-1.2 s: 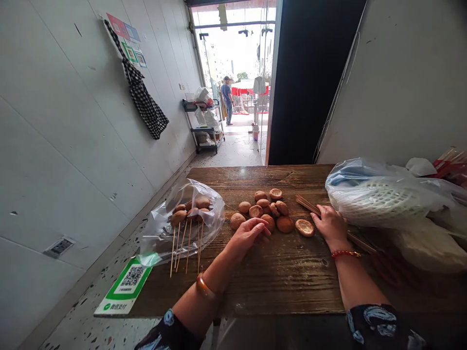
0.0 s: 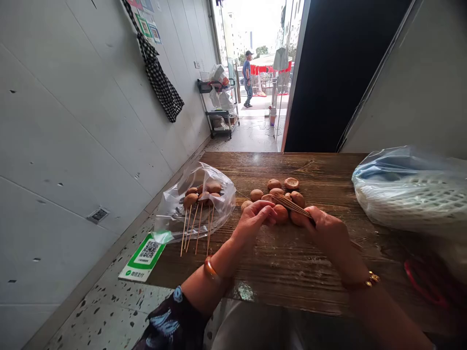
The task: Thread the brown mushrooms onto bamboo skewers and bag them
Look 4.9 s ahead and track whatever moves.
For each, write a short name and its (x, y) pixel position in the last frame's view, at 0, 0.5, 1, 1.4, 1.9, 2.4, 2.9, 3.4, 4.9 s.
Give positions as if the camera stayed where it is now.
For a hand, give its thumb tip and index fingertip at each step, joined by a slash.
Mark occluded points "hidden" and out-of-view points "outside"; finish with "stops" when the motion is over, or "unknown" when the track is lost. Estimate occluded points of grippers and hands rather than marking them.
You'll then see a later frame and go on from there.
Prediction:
bundle of bamboo skewers: (315, 220) (310, 223) (310, 224) (310, 223) (348, 211) (352, 226) stops
single bamboo skewer: hidden hidden hidden hidden (286, 202) (298, 217) (292, 230) (293, 233) (313, 245)
single bamboo skewer: hidden hidden hidden hidden (287, 206) (300, 222) (280, 243) (282, 249) (309, 261)
left hand: (274, 207)/(275, 207) (269, 206)/(270, 210) (270, 206)/(270, 211) (267, 205)/(267, 211) (244, 192)/(242, 198) (253, 196)/(252, 203) (263, 204)/(261, 210) (248, 194)/(250, 194) (283, 224)/(280, 214)
right hand: (298, 216)/(304, 220) (294, 221)/(300, 226) (294, 221)/(301, 227) (293, 220)/(301, 226) (330, 203)/(334, 205) (344, 198)/(338, 192) (308, 241)/(300, 228) (310, 243)/(307, 240) (305, 246)/(303, 234)

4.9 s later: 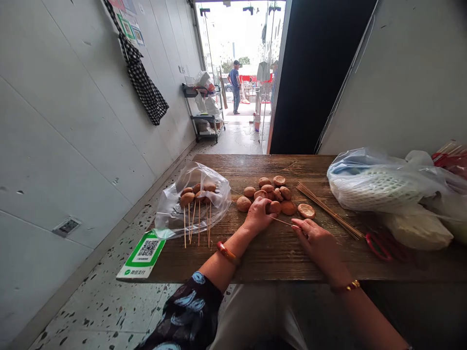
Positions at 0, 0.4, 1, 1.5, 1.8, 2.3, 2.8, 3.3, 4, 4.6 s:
single bamboo skewer: (301, 227) (307, 225) (294, 240) (284, 242) (284, 241) (282, 237) (283, 237) (285, 239) (281, 242) (283, 243)
brown mushroom: (274, 208) (263, 198) (260, 200) (260, 202) (260, 201) (260, 202) (264, 204) (268, 207) (262, 205) (266, 208)
left hand: (275, 214)/(272, 206) (268, 200)/(265, 198) (262, 198)/(265, 194) (263, 195)/(265, 195) (263, 195)/(265, 196) (264, 195)/(265, 195) (267, 197)/(268, 199) (270, 201)/(271, 197) (266, 198)/(270, 198) (269, 200)/(274, 201)
right hand: (294, 228)/(292, 221) (306, 223)/(300, 210) (284, 232)/(279, 239) (282, 241)/(274, 227) (282, 240)/(274, 227) (279, 236)/(271, 225) (279, 234)/(273, 222) (282, 236)/(276, 222) (278, 238)/(270, 233) (279, 238)/(272, 233)

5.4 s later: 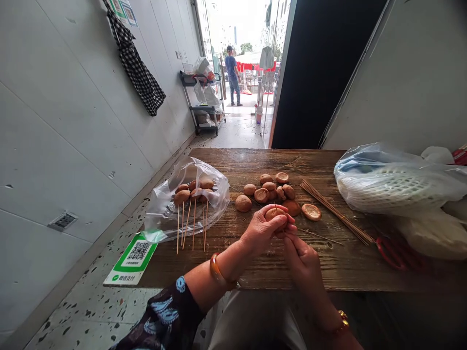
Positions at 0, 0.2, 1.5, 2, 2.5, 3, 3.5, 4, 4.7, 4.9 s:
single bamboo skewer: (289, 243) (291, 243) (286, 238) (267, 218) (267, 219) (275, 224) (273, 229) (271, 236) (272, 235) (271, 228)
single bamboo skewer: (306, 230) (306, 230) (306, 230) (291, 230) (309, 227) (301, 235) (282, 252) (279, 255) (281, 259) (271, 267)
brown mushroom: (276, 218) (277, 218) (267, 210) (254, 201) (251, 201) (249, 199) (248, 199) (254, 201) (254, 201) (251, 199)
left hand: (288, 216)/(287, 211) (291, 218)/(289, 213) (271, 202)/(275, 199) (251, 191)/(257, 192) (247, 190)/(256, 191) (246, 192)/(252, 190) (246, 193)/(251, 190) (251, 191)/(257, 192) (253, 191)/(256, 191) (250, 190)/(252, 190)
right hand: (285, 240)/(276, 236) (286, 239)/(276, 235) (289, 237)/(279, 229) (299, 233)/(300, 232) (315, 236)/(311, 229) (305, 245)/(301, 240) (282, 260)/(273, 250) (277, 256)/(268, 243) (274, 254)/(269, 244) (268, 265)/(260, 255)

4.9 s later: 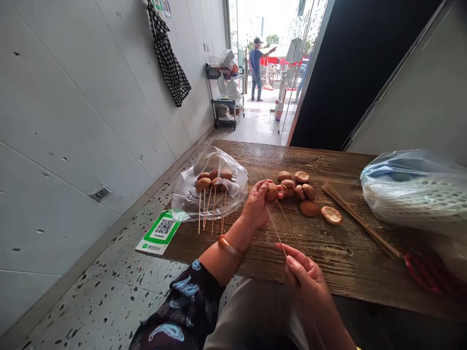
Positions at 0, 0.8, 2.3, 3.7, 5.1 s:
single bamboo skewer: (287, 259) (291, 246) (293, 241) (290, 238) (291, 232)
brown mushroom: (271, 192) (271, 193) (278, 195) (280, 197) (285, 201)
left hand: (272, 183)/(273, 183) (270, 183)/(273, 183) (289, 193)/(284, 188) (289, 195)/(285, 190) (295, 201)/(290, 196)
right hand: (285, 256)/(276, 246) (292, 249)/(283, 235) (293, 245)/(286, 233) (288, 235)/(284, 225) (289, 220)/(284, 220)

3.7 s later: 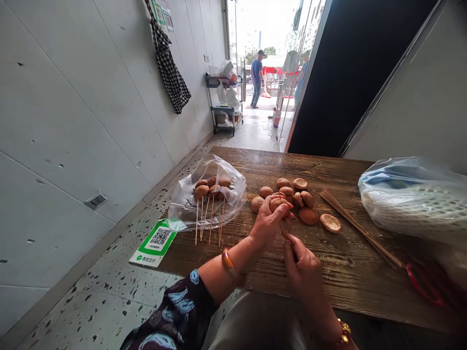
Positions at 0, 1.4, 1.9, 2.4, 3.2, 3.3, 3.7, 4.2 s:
single bamboo skewer: (287, 238) hidden hidden (290, 251) (291, 255) (291, 255) (288, 254) (306, 254)
single bamboo skewer: (289, 249) (290, 242) (289, 240) (292, 257) (292, 259) (293, 261) (290, 259) (307, 258)
brown mushroom: (279, 206) (283, 210) (281, 209) (283, 212) (284, 214) (284, 214) (284, 214) (296, 212)
left hand: (287, 204)/(283, 199) (293, 210)/(289, 204) (289, 205)/(287, 202) (290, 206)/(291, 203) (289, 204)/(288, 204) (289, 205)/(288, 204) (291, 207)/(290, 206) (264, 191)/(265, 187)
right hand: (287, 246)/(283, 235) (288, 230)/(283, 229) (287, 230)/(281, 227) (286, 227)/(282, 231) (281, 229)/(281, 236) (281, 228)/(280, 236) (281, 228)/(281, 235) (293, 227)/(294, 234)

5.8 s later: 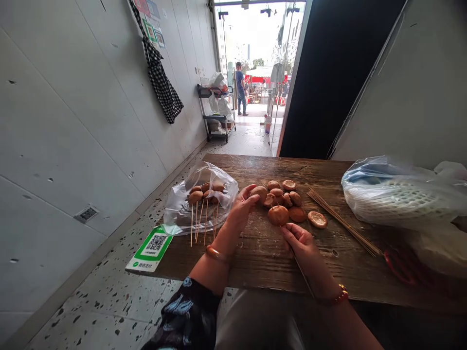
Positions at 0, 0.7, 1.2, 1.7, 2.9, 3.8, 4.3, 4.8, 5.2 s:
single bamboo skewer: (293, 253) (287, 253) (287, 253) (287, 254) (282, 231) (288, 226) stops
single bamboo skewer: (295, 256) (289, 256) (289, 256) (289, 256) (284, 233) (289, 228) stops
brown mushroom: (278, 215) (271, 222) (271, 223) (270, 222) (272, 216) (278, 213) stops
brown mushroom: (258, 194) (255, 194) (255, 194) (255, 195) (253, 196) (260, 196) (257, 196) (262, 205) (257, 199)
left hand: (259, 196)/(257, 187) (253, 192)/(256, 189) (254, 191)/(256, 186) (254, 191)/(257, 187) (254, 191)/(253, 190) (260, 193)/(258, 189) (257, 193)/(254, 190) (270, 201)/(271, 200) (254, 192)/(258, 191)
right hand: (281, 228)/(282, 236) (275, 236)/(276, 242) (274, 236)/(276, 243) (272, 238)/(274, 242) (266, 217)/(269, 201) (272, 212)/(272, 206) (273, 211)/(273, 204) (275, 210)/(276, 205) (271, 213)/(272, 206)

